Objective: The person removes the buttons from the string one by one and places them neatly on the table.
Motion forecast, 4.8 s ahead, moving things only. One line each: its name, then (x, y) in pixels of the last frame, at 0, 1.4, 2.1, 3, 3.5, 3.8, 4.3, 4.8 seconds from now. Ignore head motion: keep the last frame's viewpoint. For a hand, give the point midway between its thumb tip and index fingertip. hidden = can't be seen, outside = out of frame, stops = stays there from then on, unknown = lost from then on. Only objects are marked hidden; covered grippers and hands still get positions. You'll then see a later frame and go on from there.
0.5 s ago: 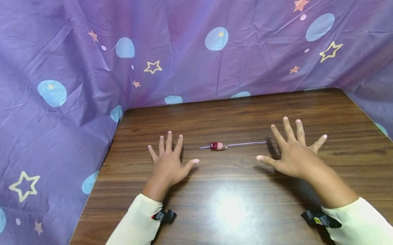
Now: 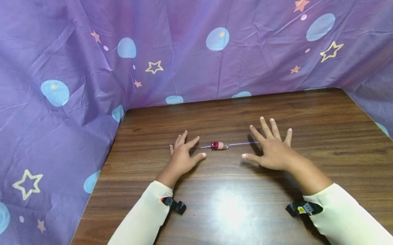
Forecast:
left hand: (208, 145) (216, 146) (215, 146) (215, 149) (215, 147) (215, 144) stops
right hand: (250, 139) (235, 144) (235, 146) (237, 144) (235, 139) stops

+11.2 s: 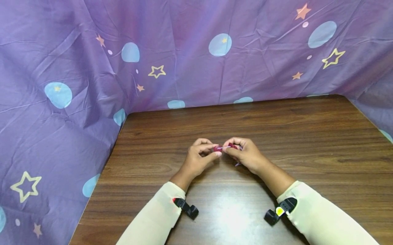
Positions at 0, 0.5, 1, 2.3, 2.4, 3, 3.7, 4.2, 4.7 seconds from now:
magenta button: (217, 148) (214, 146) (206, 142) (200, 143) stops
left hand: (224, 149) (221, 147) (212, 141) (207, 144) stops

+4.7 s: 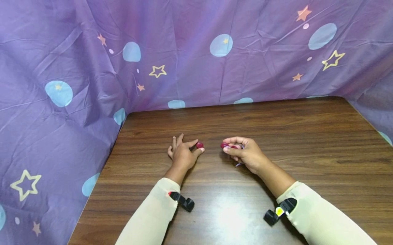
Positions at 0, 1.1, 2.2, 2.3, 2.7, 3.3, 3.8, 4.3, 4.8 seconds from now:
magenta button: (224, 145) (223, 144) (221, 145) (221, 145) (219, 147) (217, 150) stops
left hand: (207, 144) (212, 138) (221, 146) (222, 146) (224, 148) stops

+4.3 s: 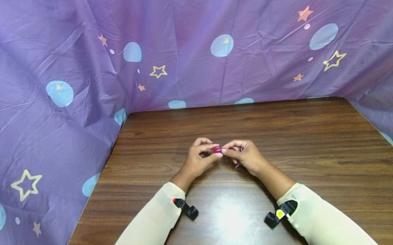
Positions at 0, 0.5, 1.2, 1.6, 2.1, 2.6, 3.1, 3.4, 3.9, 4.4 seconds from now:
purple string with buttons: (233, 149) (234, 148) (235, 147) (236, 146) (236, 145) (240, 145) (241, 145) (240, 144) (238, 144) (239, 142)
left hand: (224, 150) (224, 150) (222, 148) (220, 146) (219, 144) (221, 144) (223, 143) stops
right hand: (227, 150) (228, 149) (229, 147) (230, 146) (231, 145) (234, 143) (236, 144) (239, 141) (237, 139) (240, 137)

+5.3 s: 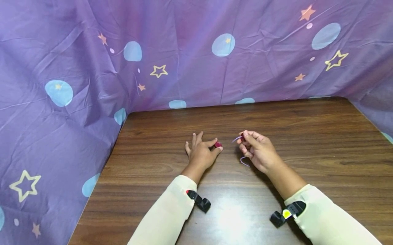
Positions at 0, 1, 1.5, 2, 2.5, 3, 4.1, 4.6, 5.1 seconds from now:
purple string with buttons: (242, 140) (240, 142) (241, 141) (240, 142) (240, 140) (239, 140) (233, 144) (232, 147) (230, 149)
right hand: (246, 133) (243, 137) (241, 139) (241, 141) (239, 139) (240, 139) (236, 143) (234, 146) (233, 148)

